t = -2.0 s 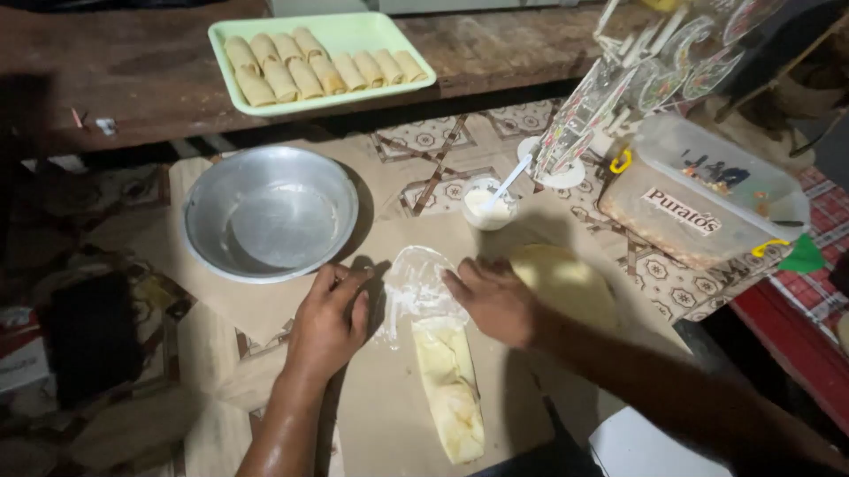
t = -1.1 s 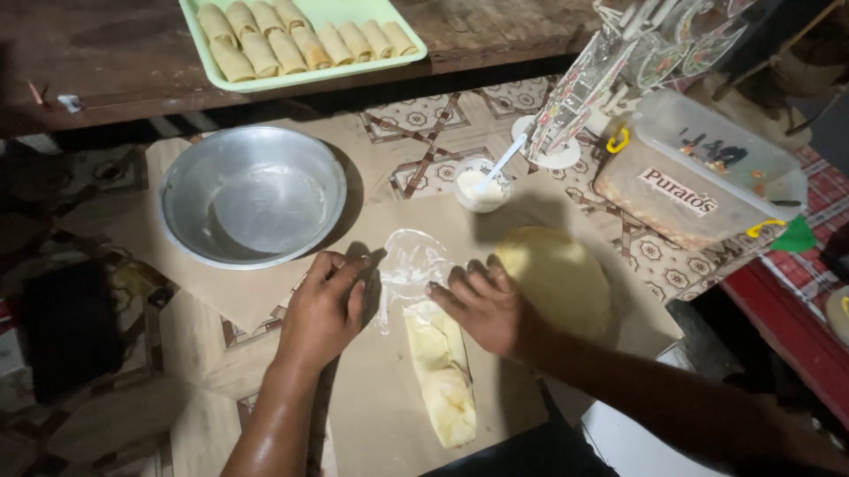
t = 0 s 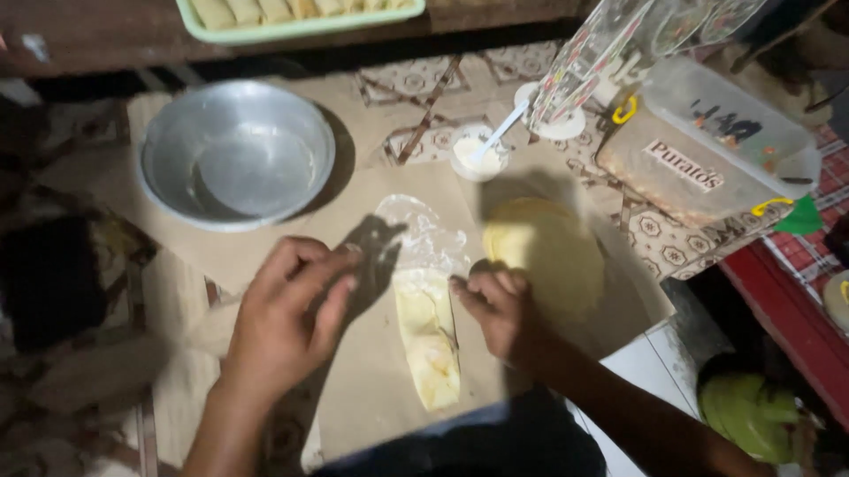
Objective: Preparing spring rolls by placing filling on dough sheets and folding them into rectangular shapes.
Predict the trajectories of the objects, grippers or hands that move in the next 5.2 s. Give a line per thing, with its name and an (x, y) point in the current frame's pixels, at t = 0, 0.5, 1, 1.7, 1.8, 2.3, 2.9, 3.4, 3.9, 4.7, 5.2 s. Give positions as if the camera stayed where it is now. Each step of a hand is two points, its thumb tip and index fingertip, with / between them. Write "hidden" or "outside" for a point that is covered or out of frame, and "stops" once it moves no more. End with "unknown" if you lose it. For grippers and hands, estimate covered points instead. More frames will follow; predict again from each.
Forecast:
pale yellow spring roll: (428, 342) (429, 342) (430, 322) (426, 316) (425, 319) (428, 325) (431, 330) (428, 318) (426, 311) (433, 303) (426, 290)
left hand: (347, 280)/(354, 256) (435, 392)/(426, 396) (427, 364)/(426, 354) (409, 315)/(402, 315) (410, 315)/(402, 312) (435, 347)/(430, 295) (434, 349)/(433, 312) (434, 332)/(428, 309) (427, 341)/(427, 324) (443, 309)/(432, 291) (431, 306)/(425, 269)
right hand: (452, 293)/(458, 286) (459, 380)/(461, 380) (472, 349)/(474, 352) (461, 341)/(450, 327) (447, 348)/(441, 319) (444, 348)/(437, 309) (447, 351)/(441, 317) (442, 340)/(437, 305) (442, 333)/(432, 323) (440, 311)/(438, 293) (436, 298)/(434, 285)

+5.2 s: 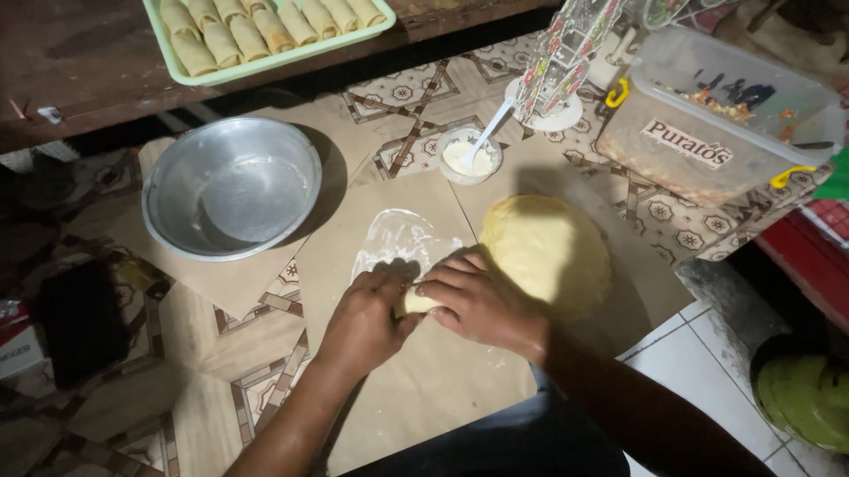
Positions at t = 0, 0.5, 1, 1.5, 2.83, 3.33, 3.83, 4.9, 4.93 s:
pale yellow spring roll: (421, 299) (421, 293) (416, 285) (407, 275) outside outside outside hidden hidden
left hand: (424, 316)/(415, 279) (413, 307)/(409, 277) (412, 295)/(411, 271) (351, 260)/(335, 227) (331, 257)/(332, 238) (346, 263)/(344, 240) (357, 267)/(372, 232) (542, 288)/(544, 287) (543, 291)/(545, 288)
right hand: (428, 307)/(424, 294) (425, 301)/(418, 285) (420, 298)/(416, 277) (417, 286)/(401, 262) outside unknown

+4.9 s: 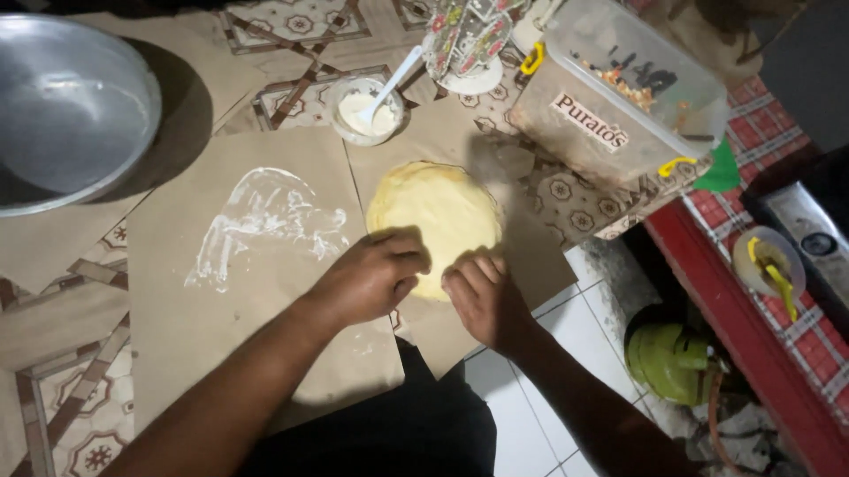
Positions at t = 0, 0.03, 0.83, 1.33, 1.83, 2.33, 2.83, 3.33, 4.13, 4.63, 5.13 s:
round yellow dough sheet: (435, 225) (435, 225) (428, 224) (426, 226) (427, 228) (434, 235) (436, 238) (441, 237) (443, 242) (439, 245) (429, 239)
left hand: (424, 274)/(425, 273) (425, 277)/(427, 274) (433, 278)/(427, 270) (430, 278)/(428, 268) (417, 276)/(417, 262) (393, 184)/(400, 180) (425, 178)/(430, 168) (431, 169)/(440, 160) (452, 152)/(457, 156) (444, 157)/(451, 149) (419, 167)/(424, 167)
right hand: (444, 284)/(444, 277) (446, 283)/(446, 277) (434, 292)/(437, 280) (445, 277)/(443, 276) (444, 275)/(448, 273) (473, 184)/(471, 170) (457, 178)/(460, 170) (472, 168)/(465, 165) (475, 179)/(469, 174) (459, 178)/(460, 177) (463, 171)/(457, 152)

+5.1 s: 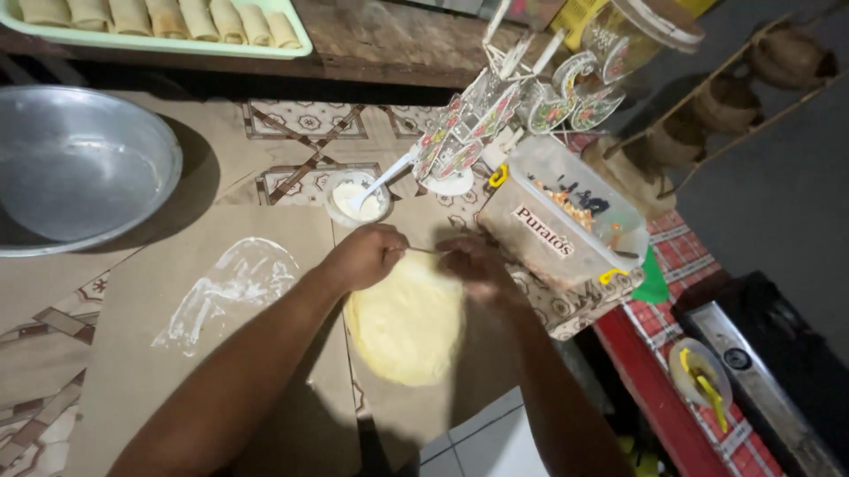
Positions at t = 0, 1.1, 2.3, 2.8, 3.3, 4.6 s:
round yellow dough sheet: (407, 318) (418, 303) (198, 420) (215, 433) hidden hidden
left hand: (404, 253)/(408, 253) (393, 282)/(399, 288) outside (191, 459)/(202, 417) (485, 262)/(500, 231) (558, 215)/(571, 188)
right hand: (443, 261)/(438, 244) (472, 280)/(468, 280) outside (370, 365)/(358, 347) (612, 238)/(605, 238) (610, 246)/(614, 249)

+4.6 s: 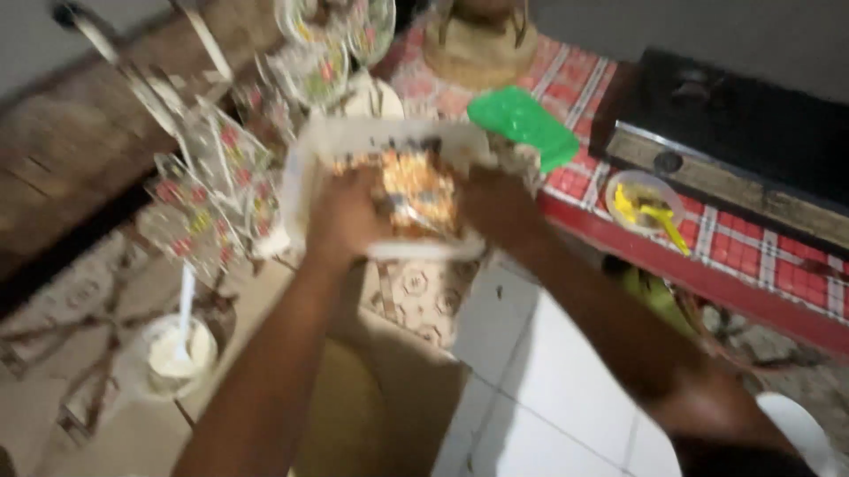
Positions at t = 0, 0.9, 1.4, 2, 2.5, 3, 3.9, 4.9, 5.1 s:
metal spoon: (418, 219) (426, 218) (431, 221) (427, 232) (427, 230) (403, 242) (413, 225) hidden hidden
left hand: (387, 211)/(381, 169) (424, 247)/(419, 256) (414, 254)/(408, 264) (293, 181)/(294, 186) (294, 202)/(291, 205) (296, 212)/(299, 208) stops
right hand: (464, 197)/(471, 194) (473, 256)/(478, 244) (466, 248)/(472, 233) (481, 252)/(477, 244) (446, 247)/(448, 247) (414, 247)/(411, 238) (434, 242)/(431, 232) (452, 230)/(439, 229) (469, 218)/(460, 209)

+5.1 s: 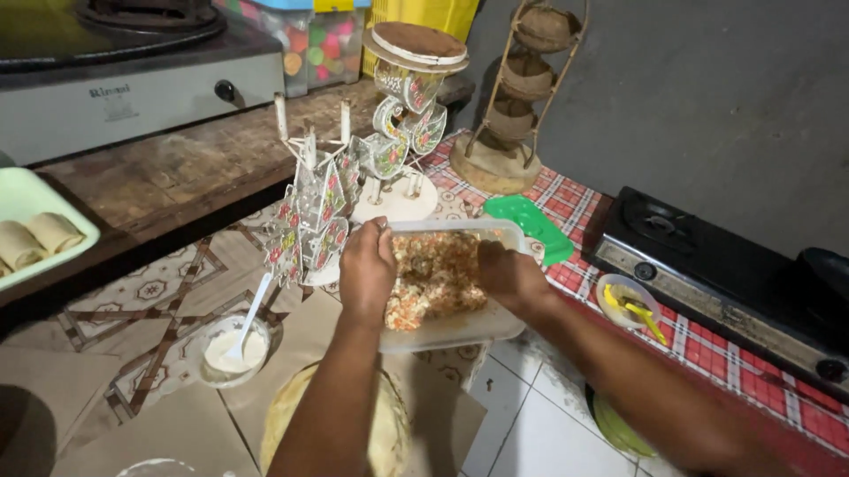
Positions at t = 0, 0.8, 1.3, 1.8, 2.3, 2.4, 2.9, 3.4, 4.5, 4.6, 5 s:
metal spoon: hidden (440, 285) (457, 288) (478, 292) hidden hidden hidden hidden hidden hidden hidden
left hand: (385, 232)/(384, 232) (385, 236)/(384, 233) (390, 246)/(388, 233) (391, 260)/(393, 248) (384, 258)/(384, 266) (382, 254)/(380, 262) (380, 251)/(378, 257) (381, 259)/(378, 266) (390, 260)/(384, 268) (392, 262)/(385, 271) (412, 301)/(410, 302)
right hand: (495, 272)/(489, 263) (448, 306)/(451, 307) (489, 268)/(495, 267) (494, 310)/(498, 310) (487, 304)/(490, 294) (464, 310)/(467, 284) (399, 326)/(411, 301) (446, 302)/(453, 292) (471, 328)/(467, 316) (466, 329)/(466, 303) (471, 331)/(472, 310)

